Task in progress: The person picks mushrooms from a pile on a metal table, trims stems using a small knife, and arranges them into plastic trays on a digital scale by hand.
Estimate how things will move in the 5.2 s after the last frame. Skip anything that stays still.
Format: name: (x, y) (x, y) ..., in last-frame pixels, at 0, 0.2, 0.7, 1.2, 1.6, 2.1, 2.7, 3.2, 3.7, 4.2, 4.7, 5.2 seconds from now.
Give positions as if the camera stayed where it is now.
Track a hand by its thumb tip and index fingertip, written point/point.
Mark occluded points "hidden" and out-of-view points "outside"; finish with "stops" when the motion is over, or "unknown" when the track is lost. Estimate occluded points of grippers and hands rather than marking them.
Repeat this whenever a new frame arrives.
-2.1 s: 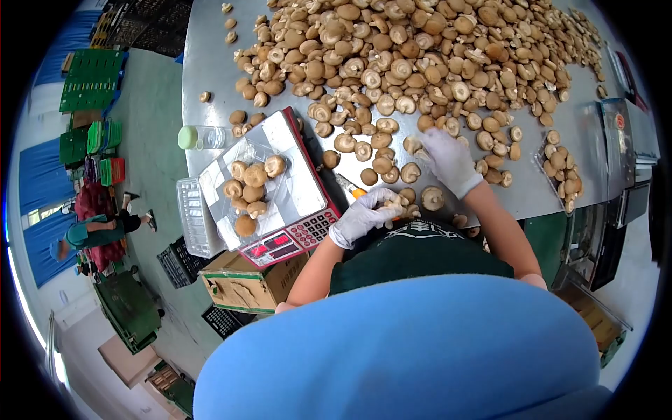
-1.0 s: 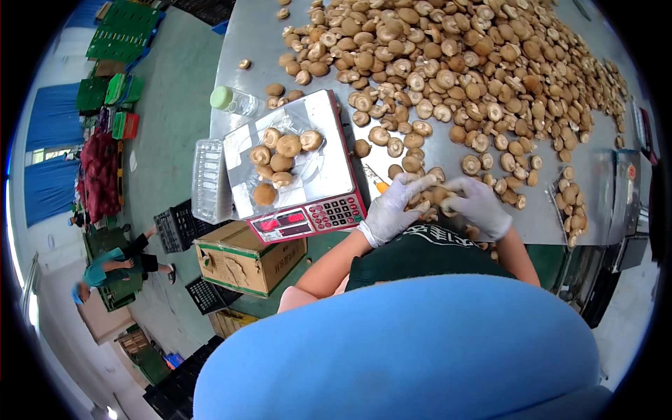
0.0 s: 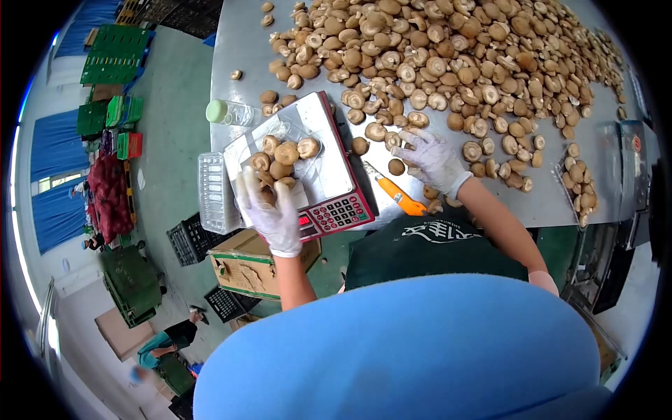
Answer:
small knife with orange handle: (397, 193) (397, 193) (397, 193) (397, 193) (397, 193) (387, 193) (422, 196) (453, 182) (401, 204) stops
handful of brown mushrooms: hidden hidden hidden hidden (430, 156) (356, 198) (379, 201) (390, 223) (402, 185) (434, 162) hidden hidden
left hand: (280, 186)/(253, 167) (361, 176)/(366, 160) (434, 183)/(443, 167) (380, 134)/(381, 128) (439, 169)/(439, 128) (343, 189)/(355, 181) (372, 194)/(381, 189) (392, 225)/(397, 214) (400, 176)/(405, 169) (447, 163)/(442, 168) (505, 130)/(510, 119) (480, 142)/(494, 126)
right hand: (412, 167)/(401, 148) (433, 167)/(429, 146) (470, 173)/(469, 162) (480, 160)/(477, 146) (461, 151)/(457, 152) (391, 205)/(394, 188) (424, 199)/(420, 188) (450, 189)/(453, 183) (411, 181)/(408, 167) (500, 168)/(511, 145) (516, 188)/(528, 174) (548, 151)/(552, 140)

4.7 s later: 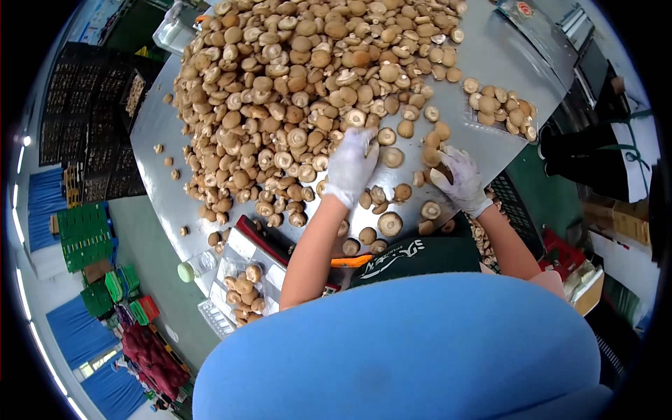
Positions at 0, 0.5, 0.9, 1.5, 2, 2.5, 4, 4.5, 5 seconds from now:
handful of brown mushrooms: hidden hidden hidden (362, 187) (354, 201) (363, 213) (243, 315) stops
left hand: (378, 146)/(376, 133) (373, 168)/(375, 144) (395, 168)/(380, 127) (366, 189)/(370, 183) (356, 195)/(364, 194) (348, 197)/(366, 191) (262, 317)/(223, 328) (251, 310)/(228, 304) (251, 318)/(231, 316)
right hand: (436, 176)/(439, 153) (437, 121)/(432, 107) (396, 144)/(396, 136) (414, 102)/(408, 91) (414, 109)/(388, 109) (393, 79)/(372, 71) (243, 296)/(222, 297) (352, 144)/(339, 125) (472, 139)/(471, 128)

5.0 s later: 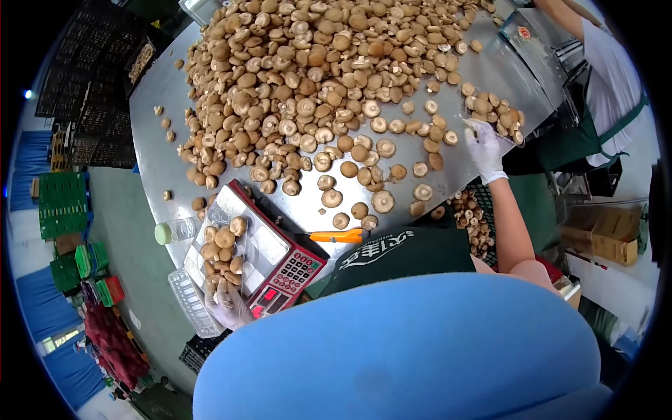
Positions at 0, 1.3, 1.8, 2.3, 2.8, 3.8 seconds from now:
handful of shiitake mushrooms: hidden (463, 154) (418, 126) (396, 152) (308, 229) (296, 255)
left hand: (229, 283)/(208, 278) (304, 238)/(305, 232) (328, 230)/(327, 222) (357, 202)/(345, 177) (322, 231)/(303, 214) (312, 254)/(289, 243)
right hand: (467, 131)/(466, 121) (474, 144)/(451, 138) (414, 126)/(407, 115) (400, 145)/(393, 155) (341, 233)/(344, 225) (341, 253)/(342, 237)

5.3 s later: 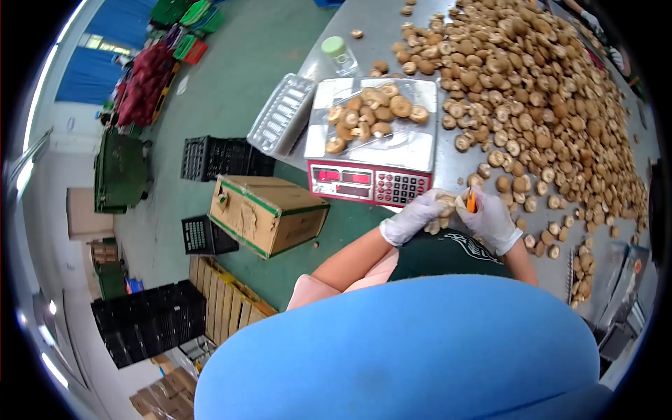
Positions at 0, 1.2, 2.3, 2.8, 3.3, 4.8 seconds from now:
small knife with orange handle: (471, 199) (464, 228) (438, 211) stops
handful of shiitake mushrooms: (441, 210) (440, 225) (341, 116) (337, 118) (337, 118) hidden
left hand: (450, 201)/(456, 204) (451, 217)/(457, 223) (349, 126)/(332, 105) (323, 121)/(311, 105) (289, 130)/(279, 115) (490, 183)/(501, 170)
right hand: (456, 205)/(466, 201) (474, 242)/(474, 230) (437, 118)/(430, 110) (363, 104)/(351, 84) (478, 125)/(474, 113) (543, 183)/(532, 172)

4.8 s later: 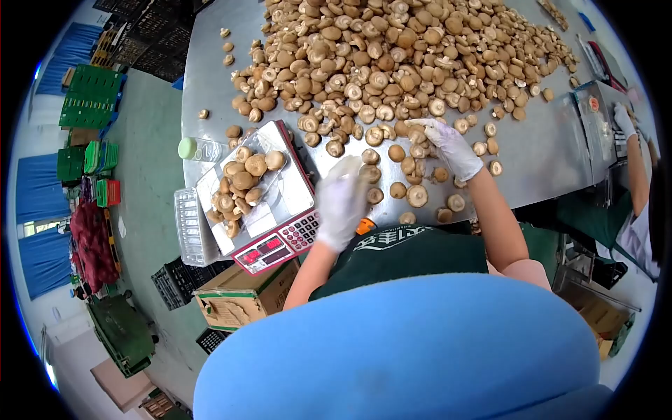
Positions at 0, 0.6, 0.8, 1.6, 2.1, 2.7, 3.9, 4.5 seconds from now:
clear plastic tray of mushrooms: (244, 189) (244, 189) (244, 189) (249, 175) (249, 184) (322, 156) (547, 169) (553, 168)
brown mushroom with pale underside: hidden (373, 165) (347, 178) (218, 186) (218, 201) hidden hidden hidden
bunch of brown mushrooms: (418, 136) (410, 145) (376, 147) (264, 128) hidden hidden hidden hidden
left hand: (363, 179)/(363, 162) (371, 174)/(374, 148) (341, 190)/(348, 164) (213, 192)/(204, 178) (207, 228)/(207, 219) (276, 192)/(268, 178) (432, 74)/(434, 57) (211, 244)/(202, 238)
right hand: (427, 127)/(413, 123) (420, 133)/(401, 132) (382, 145)/(369, 140) (260, 134)/(258, 127) (270, 140)/(268, 133) (380, 129)/(374, 122) (560, 209)/(557, 210) (436, 194)/(436, 178)

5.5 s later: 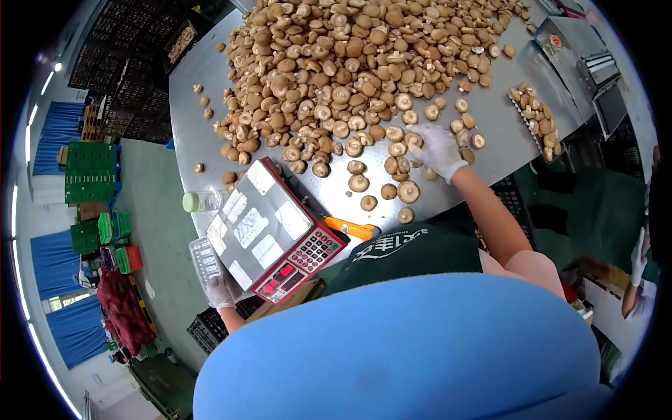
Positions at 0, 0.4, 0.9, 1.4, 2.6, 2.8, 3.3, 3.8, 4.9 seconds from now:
empty clear plastic tray: (209, 267) (211, 268) (253, 228) stops
bunch of shiitake mushrooms: (415, 142) (421, 133) (424, 143) (382, 201) (402, 138) (415, 138) (426, 147) (394, 140) (348, 182)
left hand: (220, 276)/(219, 279) (207, 280)/(204, 284) (266, 260)/(260, 250) (395, 231)/(389, 198) (373, 156)/(364, 144) (355, 147)/(343, 129) (370, 149)/(361, 129) (339, 178)/(338, 160) (354, 193)/(344, 178)
right hand: (416, 142)/(415, 127) (431, 119)/(413, 117) (419, 145)/(411, 131) (383, 216)/(379, 207) (412, 128)/(392, 123) (425, 122)/(407, 125) (424, 145)/(417, 145) (396, 148)/(385, 140) (353, 160)/(350, 166)

